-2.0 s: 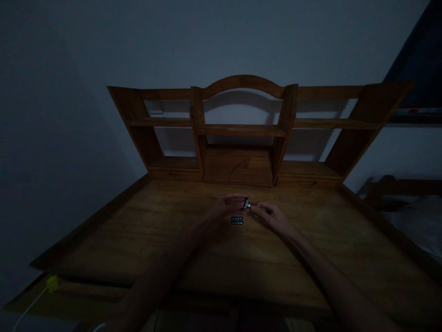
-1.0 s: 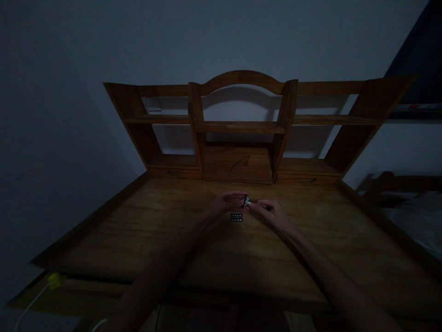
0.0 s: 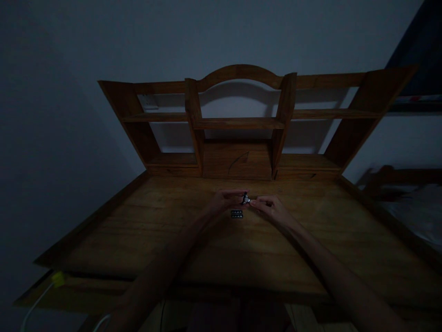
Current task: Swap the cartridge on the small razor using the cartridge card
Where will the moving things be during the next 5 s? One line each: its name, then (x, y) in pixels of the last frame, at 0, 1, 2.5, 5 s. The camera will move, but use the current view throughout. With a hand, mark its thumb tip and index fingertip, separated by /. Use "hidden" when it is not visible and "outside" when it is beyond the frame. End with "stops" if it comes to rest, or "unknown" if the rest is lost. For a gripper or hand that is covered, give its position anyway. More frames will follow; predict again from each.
small silver and black razor: (247, 200) (248, 203) (249, 198) (280, 187)
left hand: (243, 200)/(246, 192) (245, 203)/(246, 194) (240, 194)/(245, 191) (212, 206)/(212, 206)
right hand: (252, 202)/(258, 212) (252, 206)/(252, 214) (256, 199)/(253, 209) (278, 184)/(278, 184)

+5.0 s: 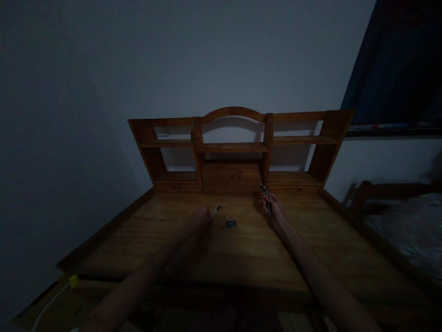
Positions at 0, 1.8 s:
small silver and black razor: (267, 198) (325, 207)
thin pale brush with dark head: (215, 211) (301, 217)
left hand: (210, 218)/(210, 217) (307, 232)/(303, 228)
right hand: (264, 196)/(266, 197) (326, 210)/(326, 212)

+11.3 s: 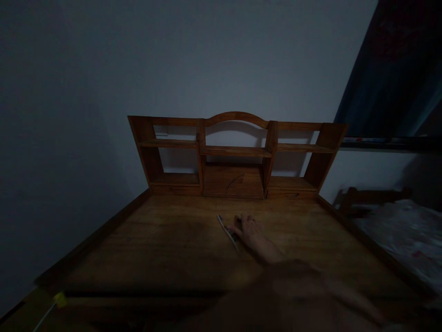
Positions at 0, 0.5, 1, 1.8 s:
small silver and black razor: hidden (246, 233) (249, 227) (250, 204)
thin pale brush with dark head: (227, 231) (225, 235) (220, 237) (223, 228)
right hand: (232, 226)/(242, 219) (243, 220)/(247, 223) (245, 218)/(246, 216) (253, 208)/(251, 207)

